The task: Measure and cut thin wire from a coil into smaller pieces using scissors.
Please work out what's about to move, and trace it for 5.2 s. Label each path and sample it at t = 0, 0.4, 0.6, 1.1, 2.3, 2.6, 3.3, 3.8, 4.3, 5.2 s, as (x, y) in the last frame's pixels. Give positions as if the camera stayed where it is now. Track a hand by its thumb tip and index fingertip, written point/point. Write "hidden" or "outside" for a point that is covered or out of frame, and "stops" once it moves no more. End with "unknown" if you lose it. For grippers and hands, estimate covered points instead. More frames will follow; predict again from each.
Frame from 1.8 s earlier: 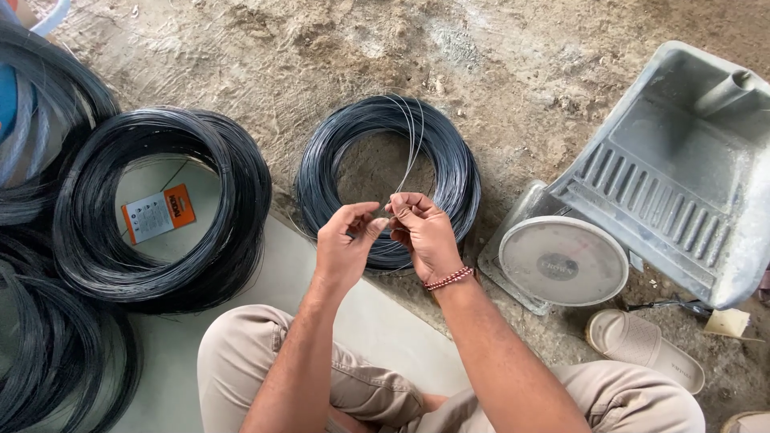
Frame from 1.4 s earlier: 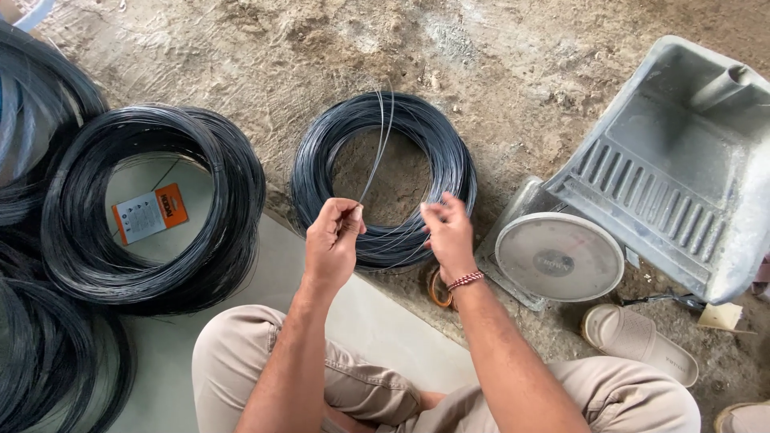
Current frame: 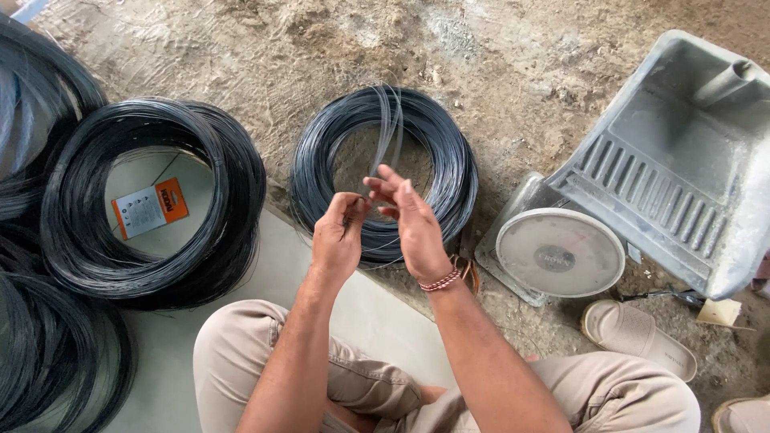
bunch of thin wire loops: (381, 156) (372, 154) (394, 161) (382, 161) (270, 158) (308, 141) (207, 154) (219, 153) (230, 147) (326, 135)
left hand: (362, 201)/(366, 201) (355, 201)/(364, 204) (374, 210)/(379, 215) (364, 205)/(376, 212) (257, 182)/(273, 189) (304, 187)/(316, 189) (214, 196)/(231, 198) (235, 187)/(256, 192) (231, 181)/(253, 190) (345, 200)/(339, 195)
right hand: (408, 183)/(381, 166) (432, 203)/(438, 199) (414, 189)/(401, 181) (432, 192)/(434, 178) (415, 173)/(429, 167) (309, 180)/(320, 149) (420, 207)/(432, 195) (430, 212)/(454, 197) (443, 181)/(472, 164) (354, 145)/(345, 126)

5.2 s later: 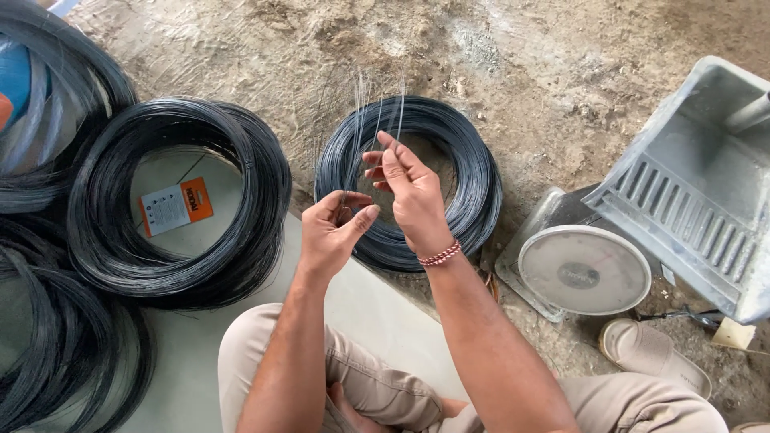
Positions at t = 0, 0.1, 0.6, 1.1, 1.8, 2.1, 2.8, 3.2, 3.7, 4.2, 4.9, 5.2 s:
bunch of thin wire loops: (360, 142) (357, 143) (281, 152) (311, 144) (337, 141) (341, 139) (367, 141) (361, 140) (365, 143) (366, 146) (303, 142) (306, 137)
left hand: (375, 208)/(368, 202) (378, 209)/(371, 200) (298, 179)/(307, 204) (321, 180)/(339, 203) (338, 190)/(352, 199) (354, 195)/(355, 196) (370, 200)/(367, 200) (356, 189)/(362, 200) (363, 197)/(360, 207) (387, 223)/(363, 196) (316, 204)/(332, 214) (312, 190)/(330, 200)
right hand: (388, 154)/(379, 134) (377, 154)/(372, 134) (455, 205)/(494, 193) (446, 184)/(449, 171) (459, 200)/(504, 196) (450, 184)/(474, 174) (447, 188)/(463, 176) (468, 196)/(509, 184) (408, 197)/(414, 160) (392, 200)/(392, 157) (454, 219)/(493, 213) (457, 205)/(440, 181)

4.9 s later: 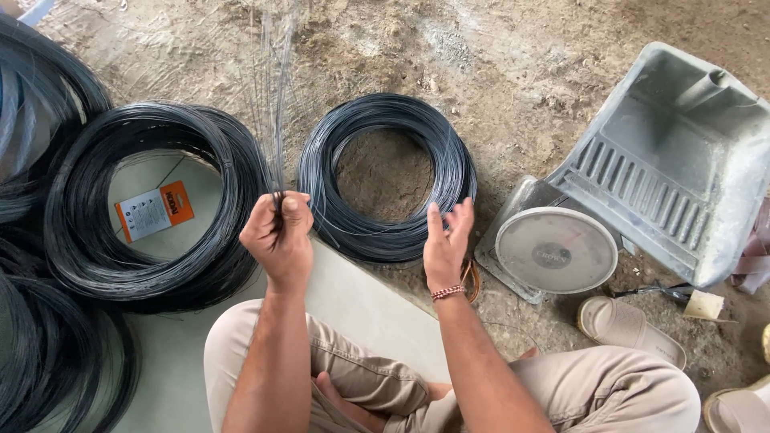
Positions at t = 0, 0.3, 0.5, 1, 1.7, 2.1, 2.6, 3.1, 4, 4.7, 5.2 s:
bunch of thin wire loops: (277, 135) (281, 132) (311, 137) (284, 131) (289, 126) (294, 124) (334, 123) (337, 125) (336, 123) (330, 122) (327, 121)
left hand: (293, 194)/(309, 205) (290, 183)/(308, 193) (318, 196)/(327, 187) (308, 184)/(315, 207) (306, 181)/(319, 200) (303, 179)/(322, 199) (334, 187)/(340, 205) (333, 188)/(342, 205) (329, 188)/(336, 201) (324, 181)/(335, 200) (336, 185)/(340, 201)
right hand: (431, 208)/(469, 201) (431, 192)/(415, 171) (360, 184)/(351, 142) (452, 190)/(429, 194) (448, 185)/(433, 189) (438, 185)/(437, 194) (353, 175)/(348, 154) (396, 192)/(401, 177) (409, 186)/(423, 178) (428, 193)/(436, 183) (387, 171)/(386, 165)

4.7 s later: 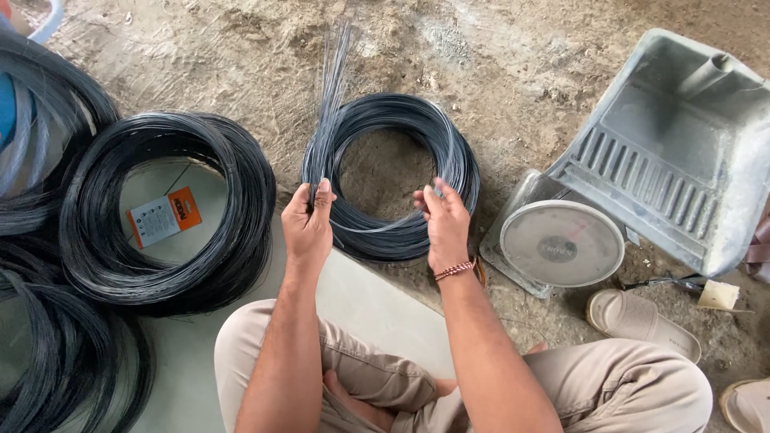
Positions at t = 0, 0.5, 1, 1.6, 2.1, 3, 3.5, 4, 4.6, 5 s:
bunch of thin wire loops: (326, 123) (322, 122) (339, 126) (340, 128) (350, 129) (267, 122) (319, 122) (327, 124) (281, 120) (253, 132)
left hand: (322, 182)/(335, 199) (335, 185)/(340, 200) (357, 199)/(351, 204) (346, 192)/(343, 201) (355, 199)/(349, 207) (281, 183)/(298, 207) (362, 210)/(346, 198) (370, 224)/(354, 194) (296, 183)/(306, 184) (327, 189)/(324, 193)
right hand: (426, 189)/(435, 179) (384, 168)/(383, 163) (377, 166)/(372, 167) (378, 166)/(375, 168) (367, 169)/(366, 175) (429, 192)/(473, 185) (351, 174)/(352, 150) (372, 170)/(374, 128) (441, 198)/(433, 205) (401, 181)/(406, 168)

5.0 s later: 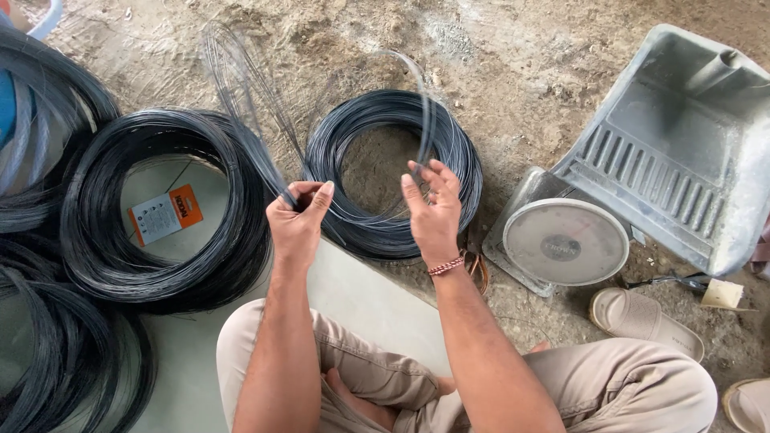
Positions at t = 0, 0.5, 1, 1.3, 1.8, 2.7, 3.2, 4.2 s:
bunch of thin wire loops: (256, 126) (311, 124) (299, 124) (321, 126) (323, 126) (340, 128) stops
left hand: (330, 184)/(327, 189) (374, 200)/(369, 193) (364, 202)/(355, 197) (368, 202)/(360, 198) (358, 195)/(351, 195) (364, 200)/(357, 202) (363, 194)/(359, 200) (357, 194)/(355, 202)
right hand: (405, 177)/(410, 164) (354, 182)/(356, 149) (444, 174)/(399, 166) (351, 181)/(356, 173) (360, 182)/(363, 183) stops

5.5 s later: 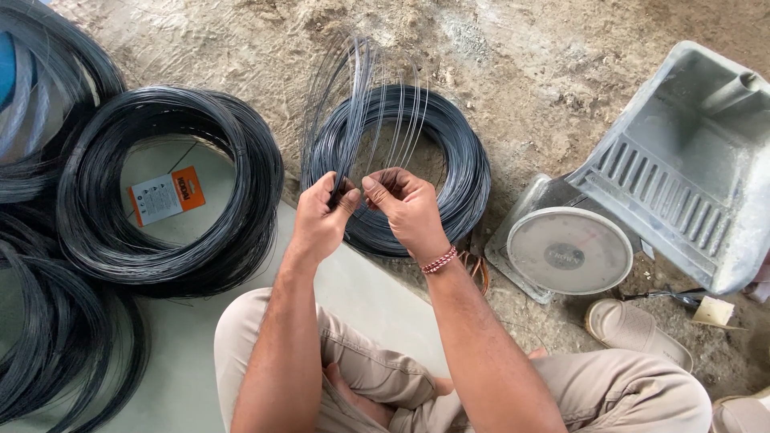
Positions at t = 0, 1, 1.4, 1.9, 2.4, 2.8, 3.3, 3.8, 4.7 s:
bunch of thin wire loops: (354, 120) (353, 122) (350, 123) (350, 121) (352, 123) (346, 121) (341, 121) (336, 118) (342, 121)
left hand: (358, 187)/(357, 198) (364, 189)/(364, 193) (364, 187)/(364, 192) (362, 187)/(361, 191) (364, 191)/(360, 192) (361, 188)/(359, 190) (353, 183)/(354, 188) (338, 177)/(344, 186) (370, 196)/(351, 193)
right hand: (366, 178)/(367, 185) (364, 178)/(367, 187) (366, 175)/(366, 185) (365, 176)/(367, 185) (376, 162)/(374, 170) (382, 161)/(375, 172) (382, 163)/(377, 173) (382, 164)/(379, 174) (371, 167)/(373, 176)

